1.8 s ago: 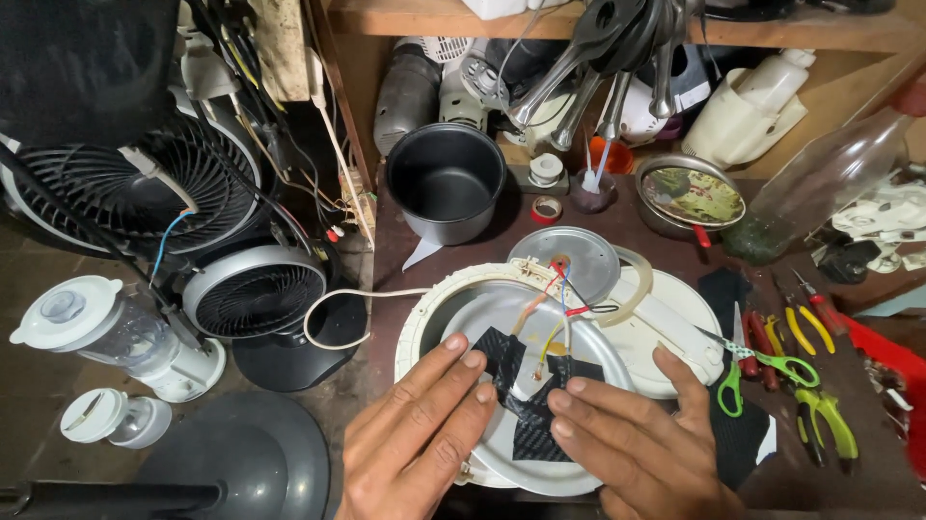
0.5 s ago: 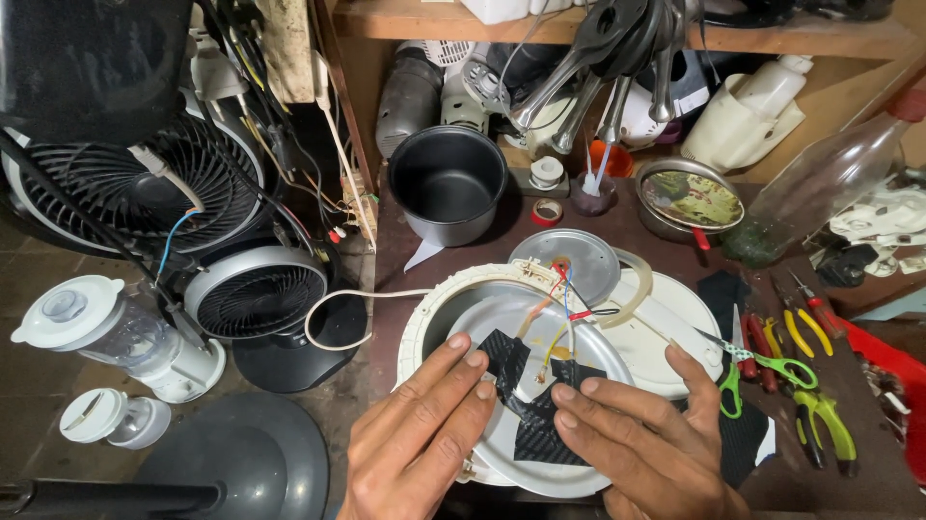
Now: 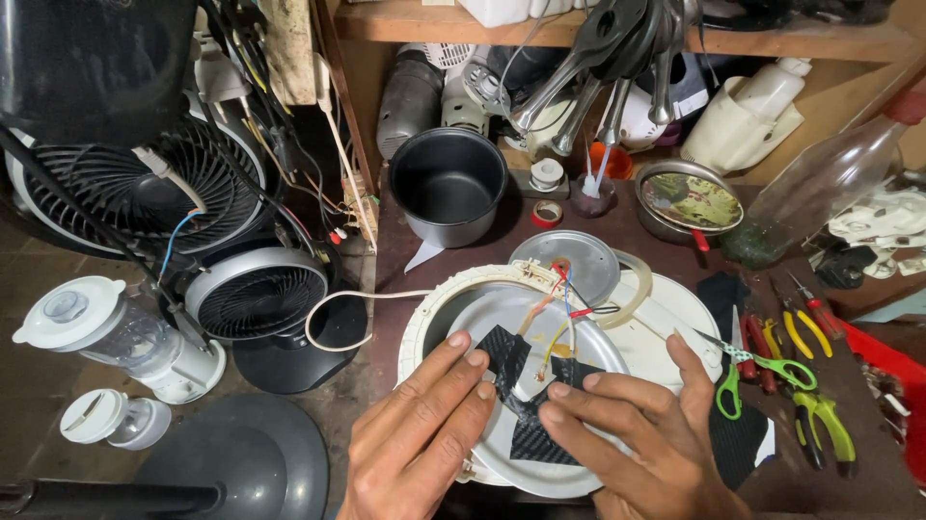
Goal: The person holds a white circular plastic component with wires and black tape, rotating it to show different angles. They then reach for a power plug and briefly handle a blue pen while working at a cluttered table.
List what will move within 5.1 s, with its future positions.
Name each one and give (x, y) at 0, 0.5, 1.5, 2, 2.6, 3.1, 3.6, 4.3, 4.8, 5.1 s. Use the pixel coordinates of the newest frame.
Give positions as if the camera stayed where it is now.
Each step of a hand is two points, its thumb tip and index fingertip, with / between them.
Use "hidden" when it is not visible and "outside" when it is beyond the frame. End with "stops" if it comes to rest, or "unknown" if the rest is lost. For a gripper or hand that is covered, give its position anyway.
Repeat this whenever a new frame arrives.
left hand: (478, 416)/(493, 394) (486, 412)/(494, 393) (482, 406)/(491, 392) (476, 413)/(490, 395) (468, 423)/(489, 395) (465, 440)/(490, 396) stops
right hand: (607, 439)/(549, 416) (600, 446)/(542, 415) (608, 423)/(564, 386) (608, 440)/(561, 397) (587, 436)/(563, 392) (583, 433)/(564, 394) stops

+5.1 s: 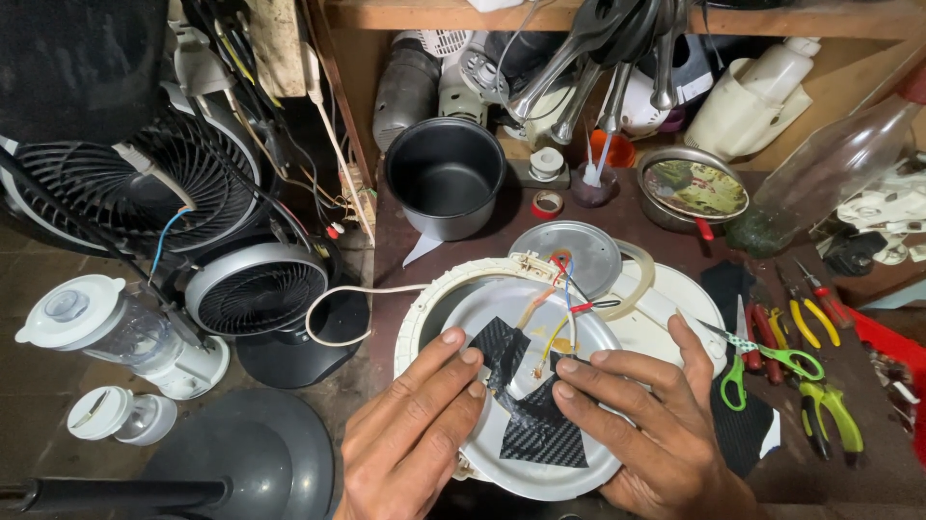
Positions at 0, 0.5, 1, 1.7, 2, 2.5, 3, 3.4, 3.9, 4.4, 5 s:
right hand: (573, 433)/(561, 393) (578, 429)/(567, 394) (577, 427)/(570, 396) (578, 427)/(570, 397) (575, 424)/(570, 398) (576, 439)/(569, 398) (578, 433)/(570, 402) (576, 434)/(571, 400) (582, 432)/(569, 401) (583, 429)/(572, 401) outside/(598, 423)

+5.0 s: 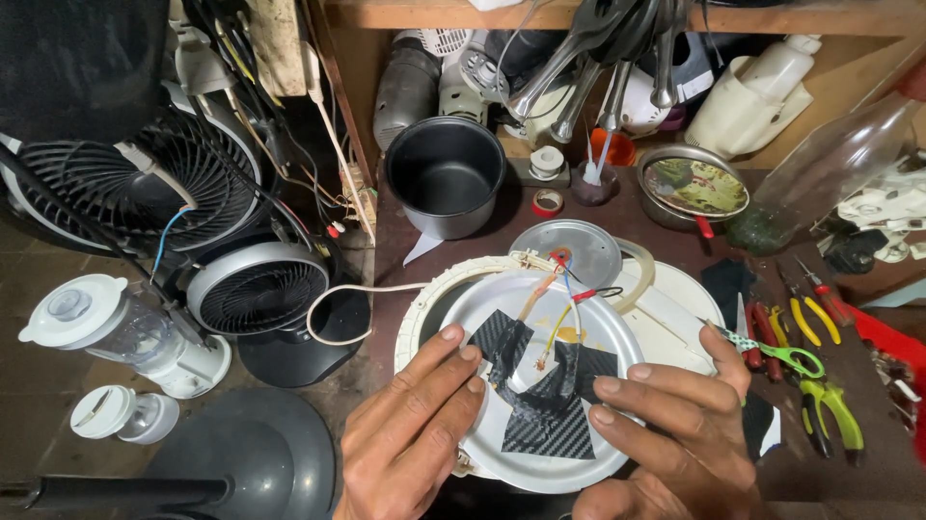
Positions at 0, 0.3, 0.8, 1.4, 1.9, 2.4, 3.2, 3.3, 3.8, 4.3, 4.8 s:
left hand: (454, 421)/(482, 391) (454, 424)/(482, 391) (456, 423)/(481, 392) (459, 427)/(482, 389) (455, 428)/(482, 389) (455, 427)/(481, 391) (460, 427)/(483, 394) (466, 422)/(484, 394) (459, 429)/(483, 394) (453, 434)/(481, 392) (384, 417)/(450, 371)
right hand: (591, 517)/(597, 418) outside/(597, 419) (590, 518)/(598, 422) (591, 517)/(598, 418) (593, 515)/(598, 421) (593, 517)/(599, 422) (578, 487)/(567, 441) (587, 488)/(567, 441) (582, 486)/(566, 440) (577, 507)/(561, 414) (471, 146)/(463, 127)

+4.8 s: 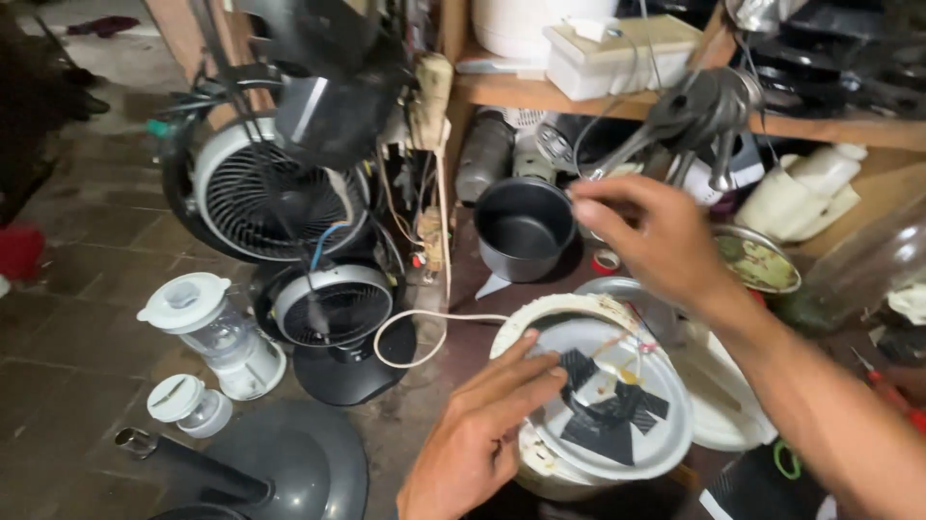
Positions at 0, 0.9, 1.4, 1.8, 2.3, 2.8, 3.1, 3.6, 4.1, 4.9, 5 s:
white power plug with cord: (443, 130) (477, 178) (485, 173) (484, 202) (595, 270) (595, 295) stops
beige power strip: (430, 101) (457, 143) (479, 128) (427, 123) (438, 124) stops
left hand: (499, 410)/(562, 377) (430, 189)/(455, 179) (425, 121)/(480, 146) (386, 133)/(425, 142) (467, 300)/(472, 297) (486, 325)/(489, 311) (447, 316)/(452, 302) (586, 490)/(567, 471) unknown
right hand: (582, 210)/(576, 196) (478, 183)/(487, 181) (483, 181)/(498, 185) (490, 213)/(519, 218) (593, 280)/(625, 292) (596, 294)/(618, 309) (709, 327)/(696, 314) (850, 440)/(837, 426) outside outside outside

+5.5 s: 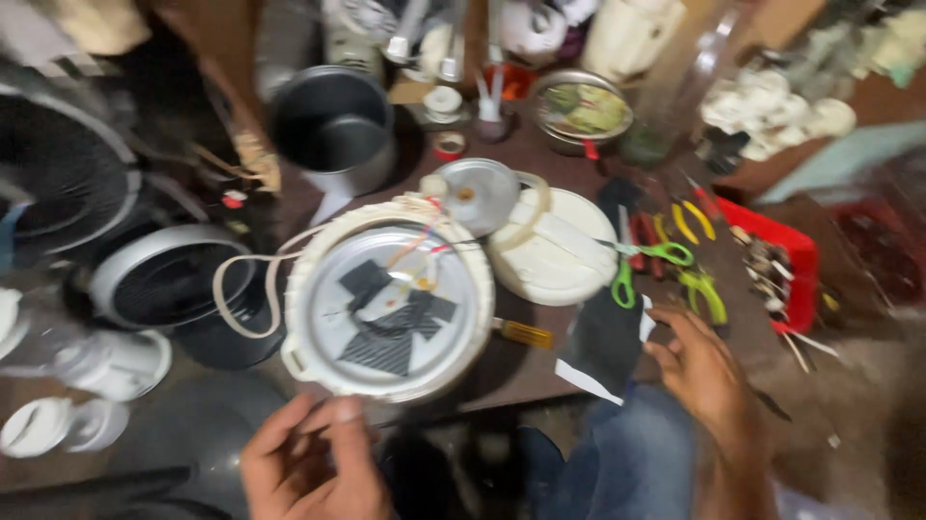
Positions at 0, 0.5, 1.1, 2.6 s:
round metal plate with black tape and wires: (392, 311) (388, 319) (374, 305) (378, 269)
black carbon-pattern tape sheet: (603, 344) (603, 344) (595, 348) (554, 353)
left hand: (344, 404)/(303, 403) (357, 383)/(288, 386) (332, 373)/(260, 363) (315, 325)/(283, 253)
right hand: (652, 348)/(651, 315) (644, 360)/(645, 313) (631, 377)/(642, 335) (568, 262)/(546, 231)

